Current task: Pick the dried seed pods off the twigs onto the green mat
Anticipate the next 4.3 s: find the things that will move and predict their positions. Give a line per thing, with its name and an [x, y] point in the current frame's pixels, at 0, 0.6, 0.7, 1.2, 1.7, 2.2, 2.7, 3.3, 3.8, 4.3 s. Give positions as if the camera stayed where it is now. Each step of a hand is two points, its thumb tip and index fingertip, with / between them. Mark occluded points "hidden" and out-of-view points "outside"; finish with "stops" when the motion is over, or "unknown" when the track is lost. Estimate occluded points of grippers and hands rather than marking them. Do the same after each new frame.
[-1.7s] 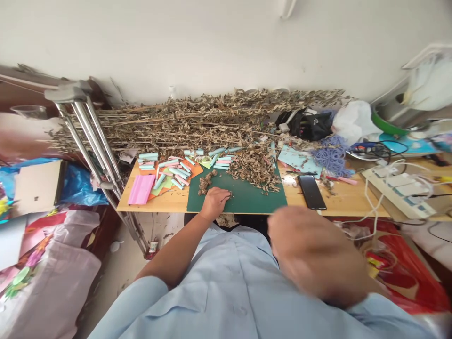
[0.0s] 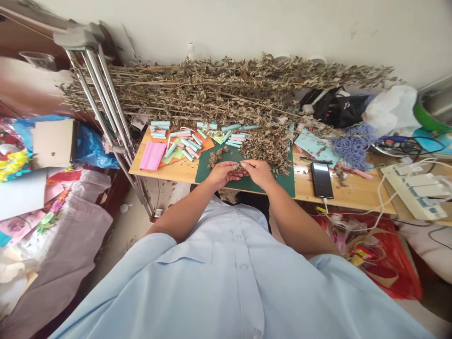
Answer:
small dried twig with seed pods: [239, 168] [237, 168] [237, 168] [231, 174] [231, 172] [237, 170] [237, 172] stops
left hand: [239, 166]/[240, 166] [237, 164]/[237, 166] [237, 164]/[238, 166] [237, 167]/[235, 169] [233, 160]/[234, 168] [237, 170]/[235, 169] [236, 174]/[236, 173] [236, 174]/[235, 171] [236, 175]/[236, 173] [236, 170]/[233, 170]
right hand: [242, 163]/[239, 164] [239, 170]/[235, 164] [239, 170]/[234, 165] [241, 169]/[239, 164] [241, 170]/[238, 167] [239, 172]/[238, 165] [239, 173]/[238, 167] [239, 171]/[239, 168] [238, 173]/[238, 170] [241, 169]/[239, 168]

